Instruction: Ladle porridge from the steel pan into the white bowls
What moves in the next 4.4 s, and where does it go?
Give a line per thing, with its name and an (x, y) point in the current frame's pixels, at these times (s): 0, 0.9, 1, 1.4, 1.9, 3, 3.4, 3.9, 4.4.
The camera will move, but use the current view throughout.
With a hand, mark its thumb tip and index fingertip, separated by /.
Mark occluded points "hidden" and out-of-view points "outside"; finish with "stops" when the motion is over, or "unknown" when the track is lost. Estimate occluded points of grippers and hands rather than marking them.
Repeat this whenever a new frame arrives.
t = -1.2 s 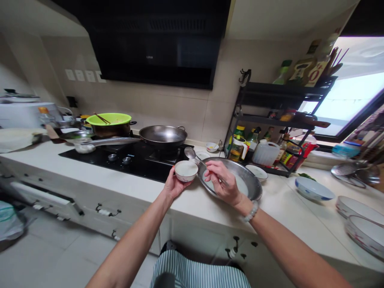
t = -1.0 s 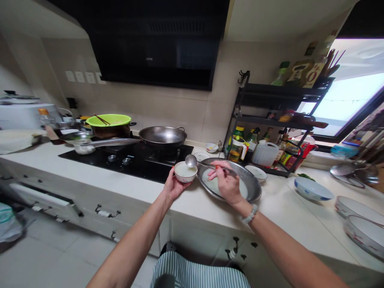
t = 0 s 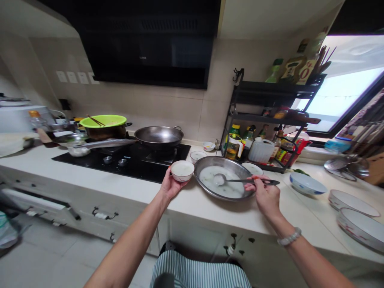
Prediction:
steel ladle: (239, 181) (242, 181) (241, 181) (241, 179) (232, 168) (226, 166) (236, 184) (241, 180) (243, 181)
right hand: (252, 174)/(254, 178) (257, 175)/(259, 177) (257, 176)/(259, 177) (256, 174)/(259, 176) (248, 163)/(250, 163) (239, 161)/(240, 164) (248, 177)/(248, 180) (256, 173)/(258, 177) (259, 175)/(261, 177)

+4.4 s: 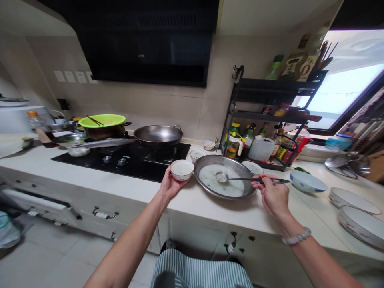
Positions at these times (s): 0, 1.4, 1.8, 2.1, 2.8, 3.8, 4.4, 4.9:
steel ladle: (243, 179) (242, 174) (221, 160) (205, 160) (226, 166) (243, 179) stops
right hand: (259, 173)/(261, 175) (258, 168)/(261, 170) (236, 152)/(240, 154) (216, 154)/(215, 156) (239, 160)/(241, 163) (258, 172)/(261, 175) stops

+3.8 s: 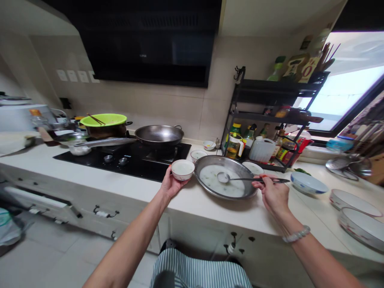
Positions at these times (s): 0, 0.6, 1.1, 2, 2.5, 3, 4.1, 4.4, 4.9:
steel ladle: (244, 179) (244, 180) (244, 181) (245, 179) (243, 175) (222, 159) (246, 175) (263, 191) (259, 196)
small white bowl: (182, 170) (183, 169) (183, 169) (181, 168) (178, 170) (178, 172) (169, 173) (162, 172) (162, 173)
left hand: (172, 165)/(180, 163) (172, 165)/(181, 163) (172, 165)/(180, 163) (173, 168)/(176, 165) (170, 173)/(172, 169) (170, 175)/(173, 172) (162, 176)/(165, 175) (154, 175)/(157, 174) (154, 177)/(157, 176)
right hand: (259, 173)/(261, 175) (259, 175)/(262, 176) (259, 175)/(262, 177) (262, 175)/(264, 176) (259, 170)/(263, 172) (237, 151)/(241, 153) (266, 175)/(267, 176) (283, 193)/(284, 194) (280, 200)/(283, 201)

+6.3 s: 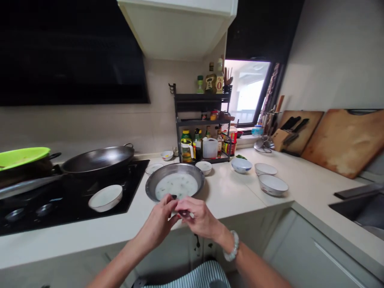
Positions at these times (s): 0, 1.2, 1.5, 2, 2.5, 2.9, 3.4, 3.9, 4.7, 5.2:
steel ladle: (179, 209) (159, 198) (160, 194) (166, 188) (172, 186) (171, 179) (176, 176) (197, 170) (198, 174) (173, 180)
white bowl with floral pattern: (273, 186) (262, 185) (231, 190) (224, 182) (222, 184) (219, 182) stops
left hand: (179, 212)/(181, 211) (160, 196)/(159, 198) (158, 189)/(160, 196) (158, 182)/(160, 183) (163, 180)/(163, 180) (159, 174)/(161, 175) (163, 171)/(166, 170) (188, 165)/(188, 165) (188, 170)/(189, 171) (169, 175)/(168, 177)
right hand: (180, 213)/(173, 215) (264, 191)/(268, 187) (238, 197)/(240, 196) (230, 185)/(232, 184) (228, 184)/(229, 185) (225, 183)/(225, 183) stops

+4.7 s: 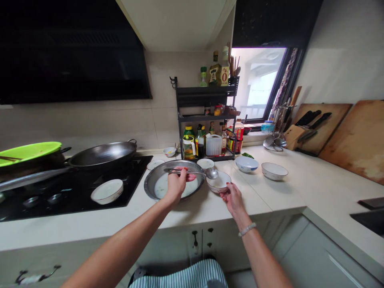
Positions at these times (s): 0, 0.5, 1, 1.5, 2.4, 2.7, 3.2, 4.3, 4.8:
steel ladle: (197, 172) (171, 177) (167, 179) (168, 177) (181, 169) (197, 169) (208, 180) (163, 180) (164, 178)
left hand: (186, 168)/(187, 169) (167, 172)/(166, 174) (158, 173)/(158, 173) (157, 172)/(157, 173) (170, 163)/(170, 163) (188, 162)/(189, 163) (207, 186)/(209, 187) (159, 174)/(159, 177) (153, 173)/(153, 173)

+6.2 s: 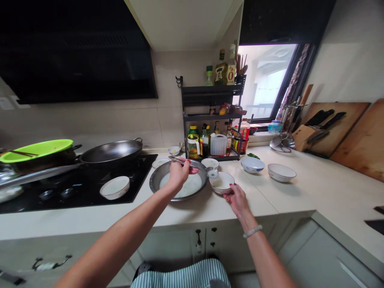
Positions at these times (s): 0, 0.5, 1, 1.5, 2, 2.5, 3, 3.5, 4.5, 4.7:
steel ladle: (197, 168) (210, 181) (175, 172) (167, 178) (168, 177) (170, 176) (176, 172) (200, 169) (181, 171) (168, 175)
left hand: (190, 161)/(190, 161) (211, 185)/(212, 185) (166, 167)/(165, 168) (161, 172)/(159, 173) unknown

